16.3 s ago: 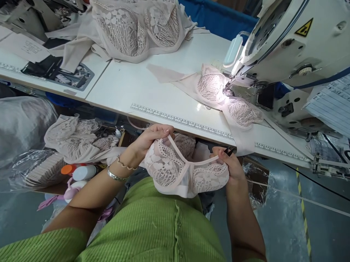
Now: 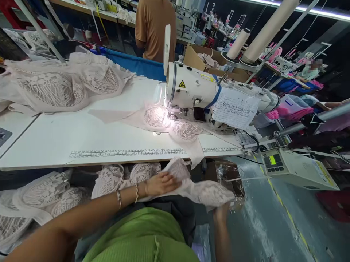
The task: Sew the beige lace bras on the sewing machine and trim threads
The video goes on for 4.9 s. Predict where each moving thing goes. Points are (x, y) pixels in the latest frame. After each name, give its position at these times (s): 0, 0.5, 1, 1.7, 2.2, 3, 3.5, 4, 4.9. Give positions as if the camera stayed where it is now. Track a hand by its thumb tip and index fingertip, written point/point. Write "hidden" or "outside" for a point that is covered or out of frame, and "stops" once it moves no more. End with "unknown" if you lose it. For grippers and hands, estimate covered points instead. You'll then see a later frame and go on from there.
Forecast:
beige lace bra: (194, 186) (179, 181) (163, 182) stops
right hand: (221, 189)/(214, 184) (202, 182)/(203, 181) (217, 167)/(210, 170) unknown

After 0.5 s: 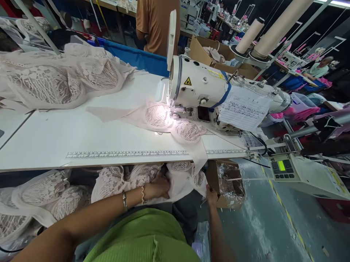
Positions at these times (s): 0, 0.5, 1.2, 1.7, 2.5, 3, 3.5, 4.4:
beige lace bra: (173, 124) (173, 124) (173, 126) (172, 127) (170, 125) (172, 126) (169, 124) (166, 123)
beige lace bra: (180, 180) (165, 183) stops
right hand: (203, 182)/(205, 182) (221, 170)/(213, 172) unknown

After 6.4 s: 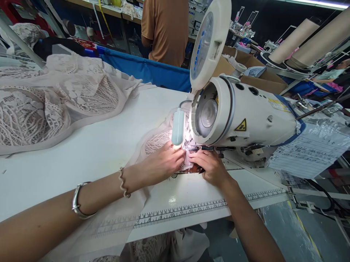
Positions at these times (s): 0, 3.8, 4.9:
beige lace bra: (170, 142) (171, 116) (171, 116)
beige lace bra: (178, 246) (148, 167) hidden
left hand: (182, 162)/(185, 165) (175, 198)/(172, 187) unknown

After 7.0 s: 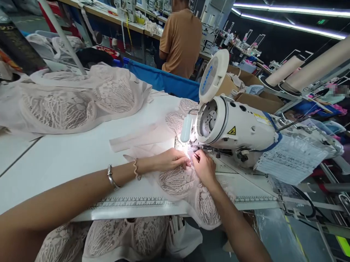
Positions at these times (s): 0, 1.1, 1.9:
beige lace bra: (191, 191) (187, 197) (185, 197)
left hand: (188, 159)/(186, 166) (182, 169)/(188, 161) (185, 166)/(188, 161)
right hand: (193, 155)/(193, 159) (248, 181)/(239, 189) (194, 160)/(190, 159)

